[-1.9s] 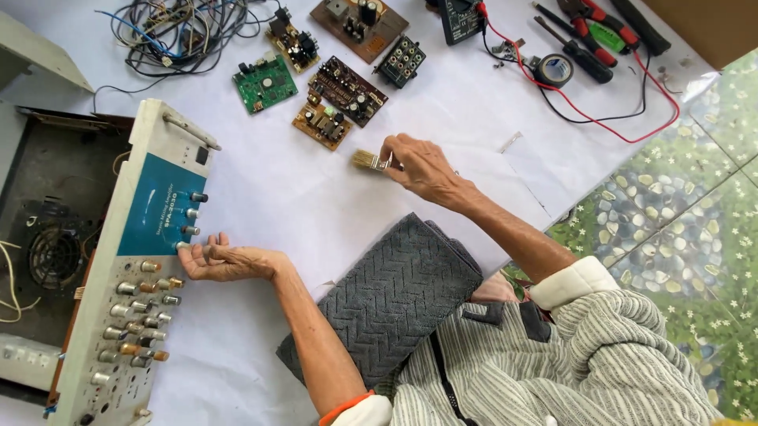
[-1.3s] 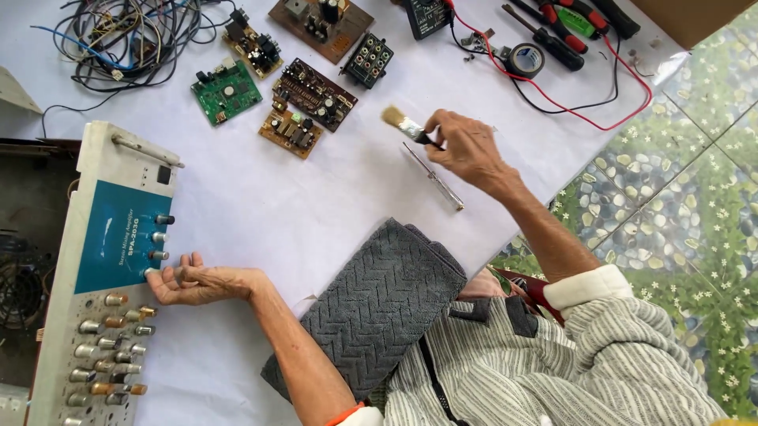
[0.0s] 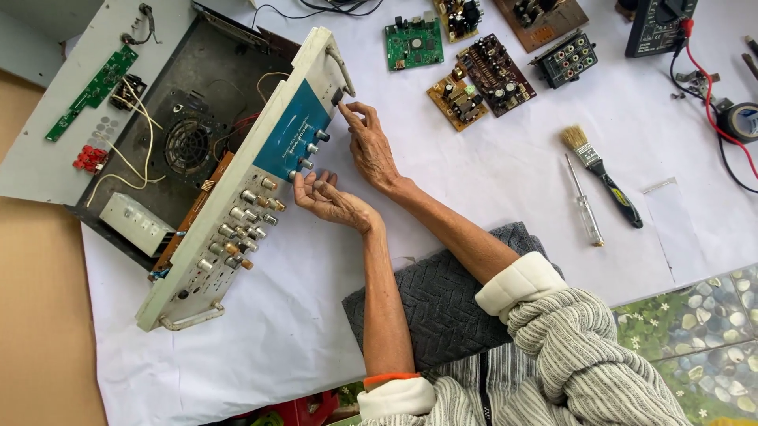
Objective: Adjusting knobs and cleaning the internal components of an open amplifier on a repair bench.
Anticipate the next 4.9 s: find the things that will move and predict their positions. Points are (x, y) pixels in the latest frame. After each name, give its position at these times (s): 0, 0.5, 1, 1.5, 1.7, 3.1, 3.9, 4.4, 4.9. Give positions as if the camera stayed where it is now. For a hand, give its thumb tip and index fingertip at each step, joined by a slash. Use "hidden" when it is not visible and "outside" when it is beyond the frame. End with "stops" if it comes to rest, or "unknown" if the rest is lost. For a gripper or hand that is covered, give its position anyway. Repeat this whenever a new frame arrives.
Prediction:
left hand: (315, 184)/(296, 178) (316, 183)/(299, 177) (318, 183)/(299, 176) (319, 184)/(301, 175) (317, 184)/(300, 176) (318, 181)/(303, 172) (319, 179)/(304, 169) (319, 176)/(305, 166) (319, 174)/(304, 163)
right hand: (358, 135)/(338, 101) (357, 139)/(339, 102) (353, 144)/(336, 103) (352, 142)/(338, 104) (351, 138)/(340, 101) (349, 140)/(334, 104) (326, 133)/(330, 131) stops

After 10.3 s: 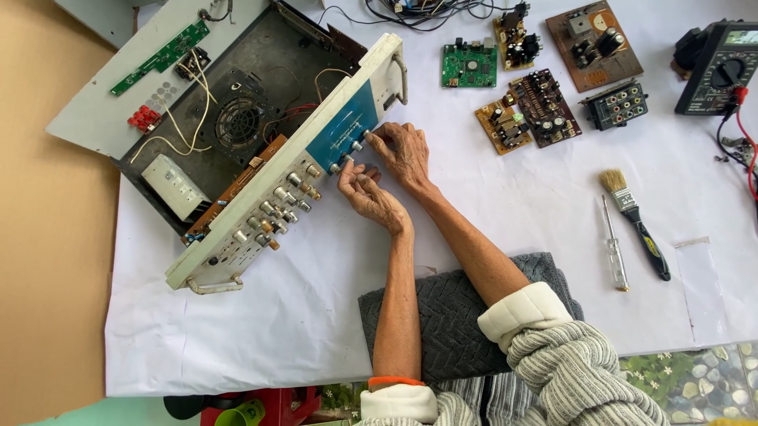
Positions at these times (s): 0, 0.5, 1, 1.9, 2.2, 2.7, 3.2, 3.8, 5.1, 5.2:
dark amplifier knob with silver cap: (368, 135) (367, 137) (364, 135) (353, 147) (353, 147) (357, 138) stops
left hand: (357, 176)/(348, 163) (356, 177)/(348, 166) (357, 179)/(333, 174) stops
right hand: (365, 136)/(374, 142) (365, 140)/(373, 142) (365, 134)/(372, 131) (352, 147)/(357, 142) (357, 139)/(359, 143) stops

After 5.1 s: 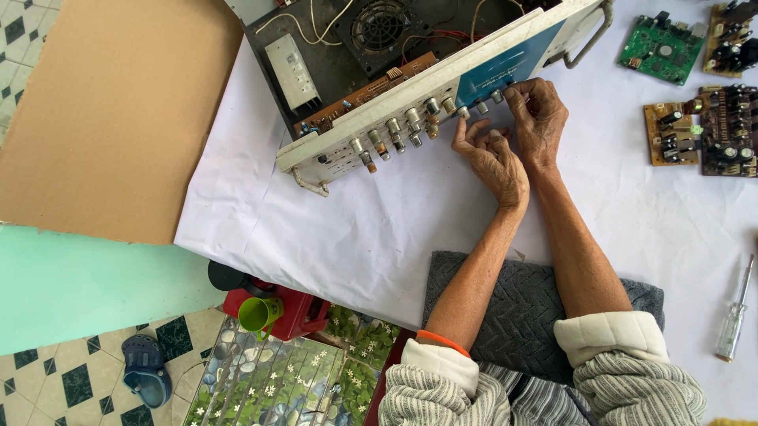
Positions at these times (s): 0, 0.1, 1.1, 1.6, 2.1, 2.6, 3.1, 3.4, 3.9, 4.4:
right hand: (510, 87)/(511, 95) (510, 88)/(511, 95) (508, 85)/(512, 91) (510, 85)/(512, 90) (512, 85)/(514, 90) (512, 86)/(514, 91) (510, 86)/(512, 91) (513, 86)/(516, 93) (514, 87)/(515, 91) (513, 94)/(527, 83)

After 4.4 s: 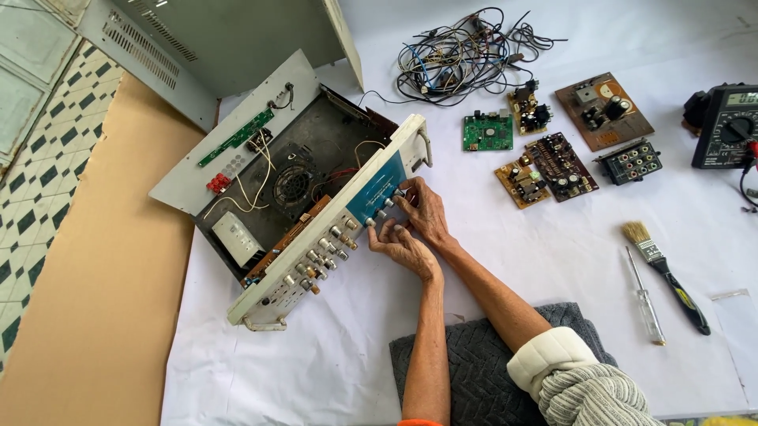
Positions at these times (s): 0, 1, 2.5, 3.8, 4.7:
left hand: (394, 230)/(376, 229) (393, 231)/(369, 230) (396, 228)/(379, 223) (435, 214)/(439, 205) (431, 215)/(433, 206)
right hand: (395, 199)/(401, 188) (394, 196)/(402, 199) (392, 196)/(401, 193) (344, 228)/(352, 228) (325, 239)/(334, 237)

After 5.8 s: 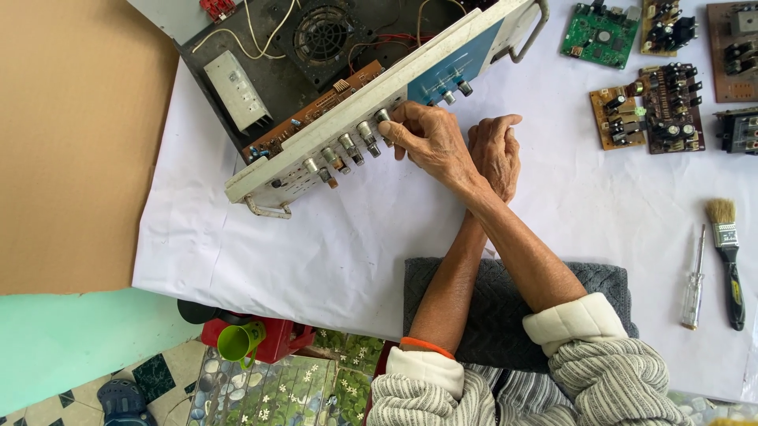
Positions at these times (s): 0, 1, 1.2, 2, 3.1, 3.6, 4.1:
left hand: (507, 130)/(516, 120) (539, 132)/(553, 119) (578, 134)/(591, 122) (506, 131)/(518, 115) (509, 130)/(517, 120) (506, 137)/(514, 130) (507, 134)/(516, 123)
right hand: (381, 123)/(388, 135) (377, 150)/(377, 144) (384, 153)/(390, 153) (522, 42)/(552, 5) (508, 43)/outside (498, 51)/outside (502, 45)/outside

